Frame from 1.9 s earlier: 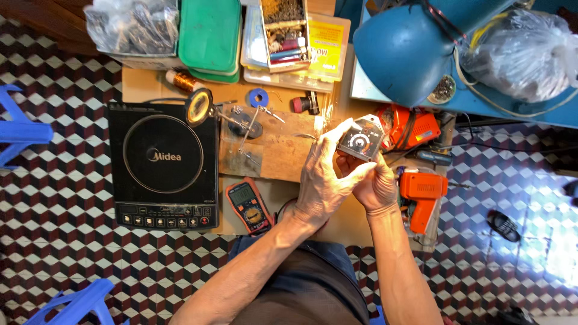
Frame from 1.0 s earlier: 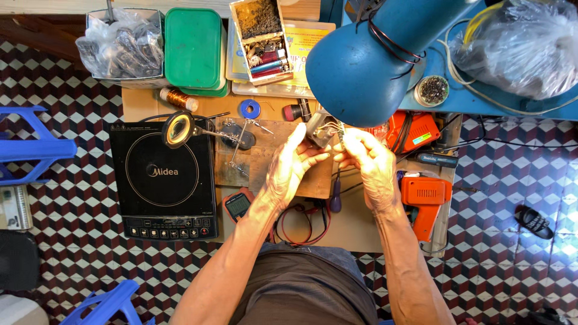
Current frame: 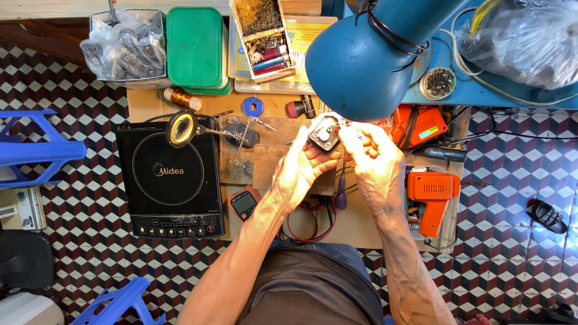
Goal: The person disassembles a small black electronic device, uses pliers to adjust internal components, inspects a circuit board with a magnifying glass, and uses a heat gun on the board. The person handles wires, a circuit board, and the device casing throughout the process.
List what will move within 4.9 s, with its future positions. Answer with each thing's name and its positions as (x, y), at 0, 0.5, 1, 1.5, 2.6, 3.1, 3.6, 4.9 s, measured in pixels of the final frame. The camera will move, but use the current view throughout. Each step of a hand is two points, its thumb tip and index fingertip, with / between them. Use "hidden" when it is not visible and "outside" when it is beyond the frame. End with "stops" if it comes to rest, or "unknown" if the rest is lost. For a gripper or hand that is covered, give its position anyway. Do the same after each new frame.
small black device with dial and attached circuit board: (325, 133) (322, 133) (320, 136) (306, 138) (282, 163) (280, 163) (280, 159) (298, 156)
orange soldering gun: (433, 193) (433, 193) (433, 193) (433, 193) (439, 181) (450, 188) (376, 210) (372, 199)
left hand: (299, 130)/(326, 128) (297, 131)/(323, 131) (295, 134)/(320, 132) (296, 156)/(299, 131) (273, 168)/(274, 151) (270, 172)/(270, 152) (270, 169)/(269, 151) (293, 169)/(288, 148)
right hand: (345, 134)/(348, 128) (338, 140)/(345, 129) (339, 138)/(342, 132) (332, 148)/(327, 135) (429, 205)/(451, 201) (437, 211)/(469, 197) (376, 229)/(391, 207) (439, 204)/(441, 206)

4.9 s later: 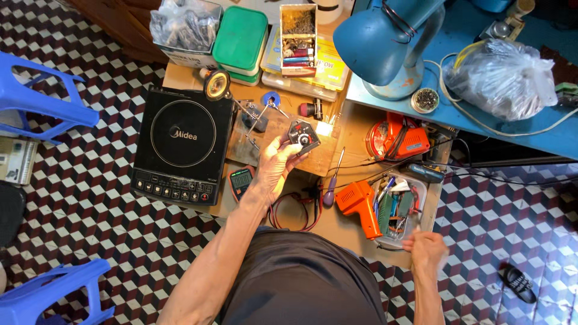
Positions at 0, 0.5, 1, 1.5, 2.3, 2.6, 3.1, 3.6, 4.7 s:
small black device with dial and attached circuit board: (303, 137) (302, 140) (301, 135) (303, 131) (306, 133) (305, 133) (305, 135) (304, 136) (311, 125)
needle-nose pliers with red and black handles: (416, 227) (504, 271) (347, 202) (312, 180) (302, 173) (300, 171) (300, 173) (300, 172) (322, 158)
left hand: (297, 145)/(297, 132) (295, 141)/(301, 133) (291, 139)/(298, 128) (294, 136)/(299, 124) (293, 133)/(306, 123) (293, 133)/(306, 125) (298, 133)/(303, 119) (297, 134)/(306, 118) (305, 121)/(313, 108)
right hand: (414, 227)/(416, 232) (532, 281)/(533, 273) (341, 195)/(343, 187) (304, 190)/(296, 187) (302, 182)/(288, 183) (297, 177)/(286, 185) (298, 178)/(286, 190) (298, 181)/(286, 191) (323, 165)/(316, 180)

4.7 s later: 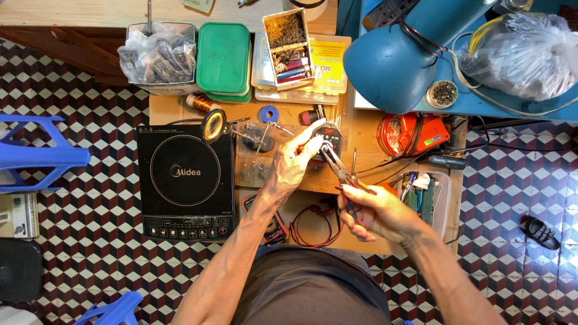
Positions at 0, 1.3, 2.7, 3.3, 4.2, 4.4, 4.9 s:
small black device with dial and attached circuit board: (327, 143) (326, 141) (324, 153) (321, 154) stops
needle-nose pliers with red and black handles: (347, 180) (351, 173) (345, 190) (350, 186) (336, 192) (347, 189) (353, 187)
left hand: (321, 141)/(325, 121) (315, 139)/(321, 122) (318, 150)/(326, 133) (307, 151)/(319, 135) (305, 157)/(314, 136) (308, 156)/(316, 133) (307, 159)/(316, 139)
right hand: (350, 188)/(345, 205) (356, 183)/(349, 199) (351, 201)/(340, 215) (355, 193)/(351, 210) (342, 200)/(332, 217) (354, 196)/(346, 213) (359, 196)/(356, 211)

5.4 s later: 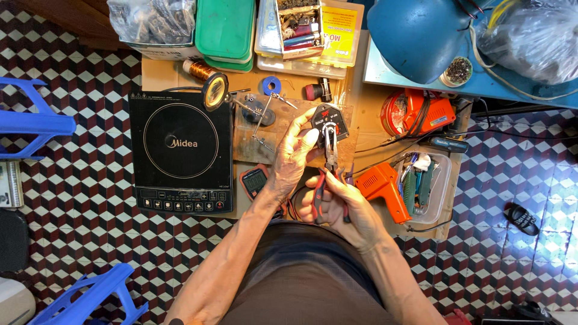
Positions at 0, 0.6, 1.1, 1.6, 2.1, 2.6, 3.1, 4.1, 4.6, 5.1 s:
small black device with dial and attached circuit board: (330, 124) (327, 131) (327, 136) (328, 130) (326, 130) (330, 133) (326, 127) (324, 128) (330, 128) (323, 121)
needle-nose pliers with red and black handles: (331, 169) (336, 173) (358, 167) (324, 175) (334, 172) (362, 163) (326, 171) (328, 172) (368, 155) (360, 153)
left hand: (314, 133)/(317, 112) (317, 138)/(321, 113) (318, 138)/(327, 115) (314, 139)/(316, 117) (314, 137)/(319, 112) (319, 136)/(331, 113) (313, 134)/(316, 112) (311, 137)/(313, 114) (321, 135)/(327, 110) (313, 131)/(316, 105)
right hand: (335, 176)/(312, 184) (339, 183)/(326, 198) (363, 176)/(358, 189) (324, 180)/(303, 187) (336, 181)/(324, 196) (368, 173)/(365, 185) (326, 181)/(309, 188) (331, 181)/(314, 193) (370, 161)/(381, 176) (362, 160)/(362, 179)

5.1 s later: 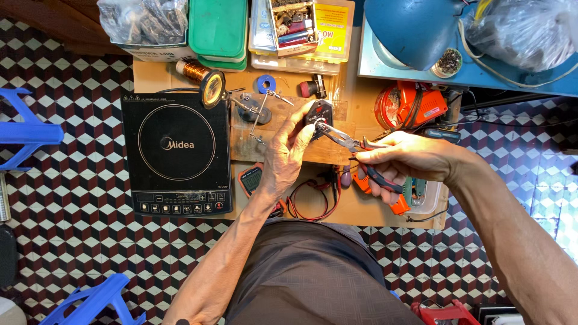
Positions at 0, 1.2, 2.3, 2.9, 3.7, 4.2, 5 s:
small black device with dial and attached circuit board: (320, 119) (317, 120) (315, 129) (322, 126) (318, 133) stops
needle-nose pliers with red and black handles: (359, 149) (354, 149) (430, 196) (413, 187) stops
left hand: (311, 130)/(312, 104) (309, 132)/(310, 108) (306, 132)/(306, 110) (321, 144)/(314, 112) (316, 148)/(314, 119) stops
right hand: (361, 155)/(361, 175) (353, 157)/(365, 174) (422, 198)/(429, 206) (334, 133)/(334, 133) (322, 143)/(327, 135) stops

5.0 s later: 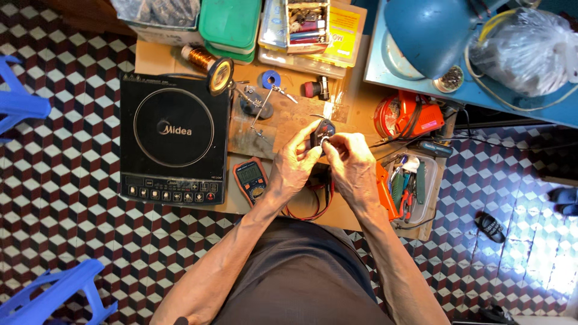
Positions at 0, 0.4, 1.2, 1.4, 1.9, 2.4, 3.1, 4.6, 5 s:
small black device with dial and attached circuit board: (323, 135) (321, 136) (321, 134) (320, 134) (317, 136) (312, 139) (312, 137) (315, 138) (318, 136)
left hand: (320, 149)/(319, 121) (318, 149)/(317, 122) (318, 149)/(317, 121) (316, 150)/(317, 121) (312, 149)/(312, 120) (305, 153)/(310, 126) (305, 151)/(309, 123) (311, 151)/(313, 122) (312, 151)/(315, 123)
right hand: (326, 146)/(332, 140) (324, 148)/(332, 140) (322, 148)/(328, 140) (323, 147)/(327, 141) (318, 147)/(326, 146) (312, 152)/(318, 146) (311, 147)/(318, 146) (319, 151)/(324, 141) (321, 146)/(323, 145)

